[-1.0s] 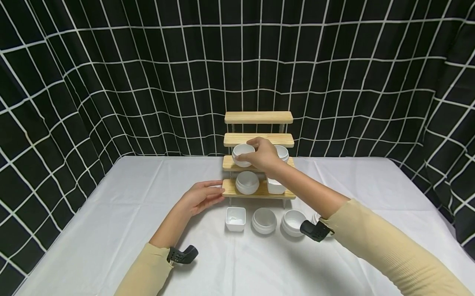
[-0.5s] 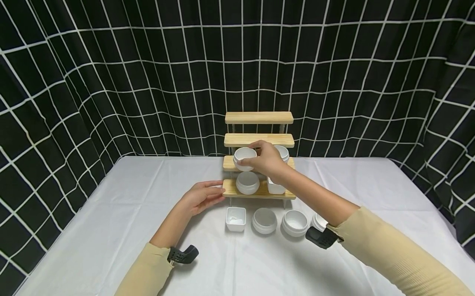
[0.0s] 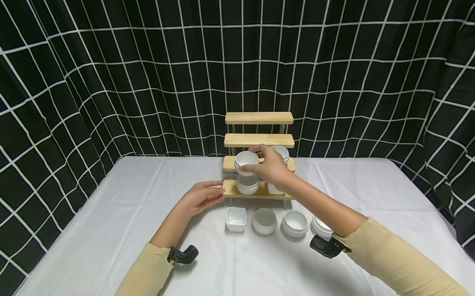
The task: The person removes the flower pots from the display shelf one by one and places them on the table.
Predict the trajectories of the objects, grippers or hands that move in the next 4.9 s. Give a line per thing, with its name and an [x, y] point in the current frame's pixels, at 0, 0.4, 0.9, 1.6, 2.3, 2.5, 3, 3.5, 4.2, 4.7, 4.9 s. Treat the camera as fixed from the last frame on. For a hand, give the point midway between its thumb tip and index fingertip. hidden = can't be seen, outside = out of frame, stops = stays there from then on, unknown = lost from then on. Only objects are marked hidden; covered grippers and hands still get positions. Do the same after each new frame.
round white ceramic flower pot: [246, 164] [249, 168] [250, 172] [250, 183] [245, 196] [242, 201] [240, 209] [238, 219] [239, 228] [239, 234] [238, 239]
right hand: [255, 158] [257, 162] [259, 166] [259, 176] [255, 190] [253, 194] [250, 202] [249, 210] [248, 219] [249, 224] [248, 228]

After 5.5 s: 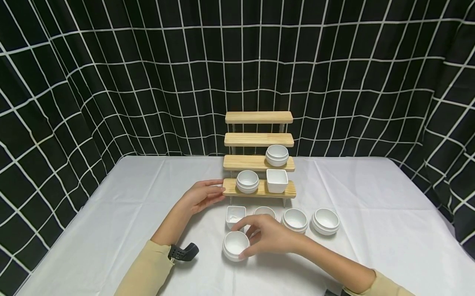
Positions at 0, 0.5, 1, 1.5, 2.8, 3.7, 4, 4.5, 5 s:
right hand: [247, 235] [246, 235] [245, 234] [246, 232] [254, 212] [262, 195] [264, 188] [268, 178] [275, 168]

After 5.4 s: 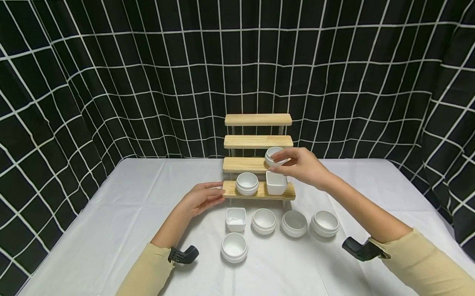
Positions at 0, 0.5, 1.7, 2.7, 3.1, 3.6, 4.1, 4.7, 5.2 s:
right hand: [278, 163] [283, 154] [287, 149] [283, 154] [282, 154] [284, 152] stops

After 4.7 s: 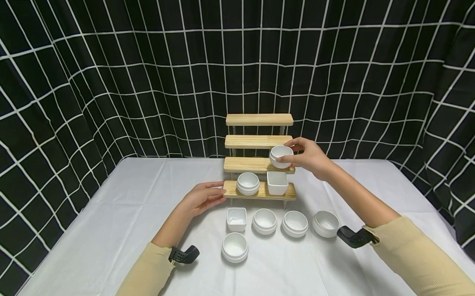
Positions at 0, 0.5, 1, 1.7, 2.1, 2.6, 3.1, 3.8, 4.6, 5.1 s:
round white ceramic flower pot: [281, 157] [282, 159] [284, 162] [286, 171] [285, 178] [284, 188] [283, 196] [279, 206] [276, 217] [275, 223]
right hand: [288, 152] [288, 154] [289, 158] [290, 165] [290, 172] [289, 181] [288, 189] [286, 197] [283, 209] [281, 215]

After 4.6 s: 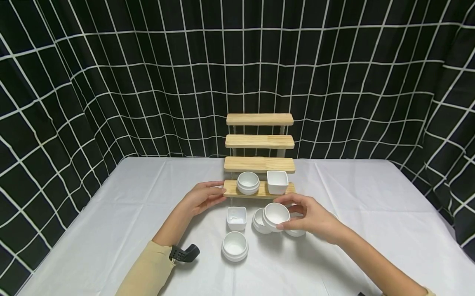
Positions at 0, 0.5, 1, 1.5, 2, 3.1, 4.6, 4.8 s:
round white ceramic flower pot: [276, 216] [275, 222] [273, 227] [272, 232] [271, 237] [269, 247] stops
right hand: [283, 209] [281, 214] [279, 217] [280, 222] [279, 228] [277, 238] stops

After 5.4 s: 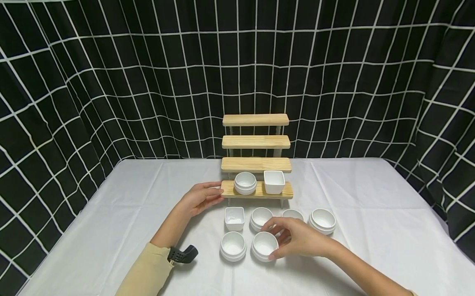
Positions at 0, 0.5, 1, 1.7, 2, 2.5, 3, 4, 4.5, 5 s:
right hand: [273, 236] [276, 232] [279, 225] [280, 219] [281, 216] [277, 209] [274, 200] [264, 182] [257, 174] [254, 171]

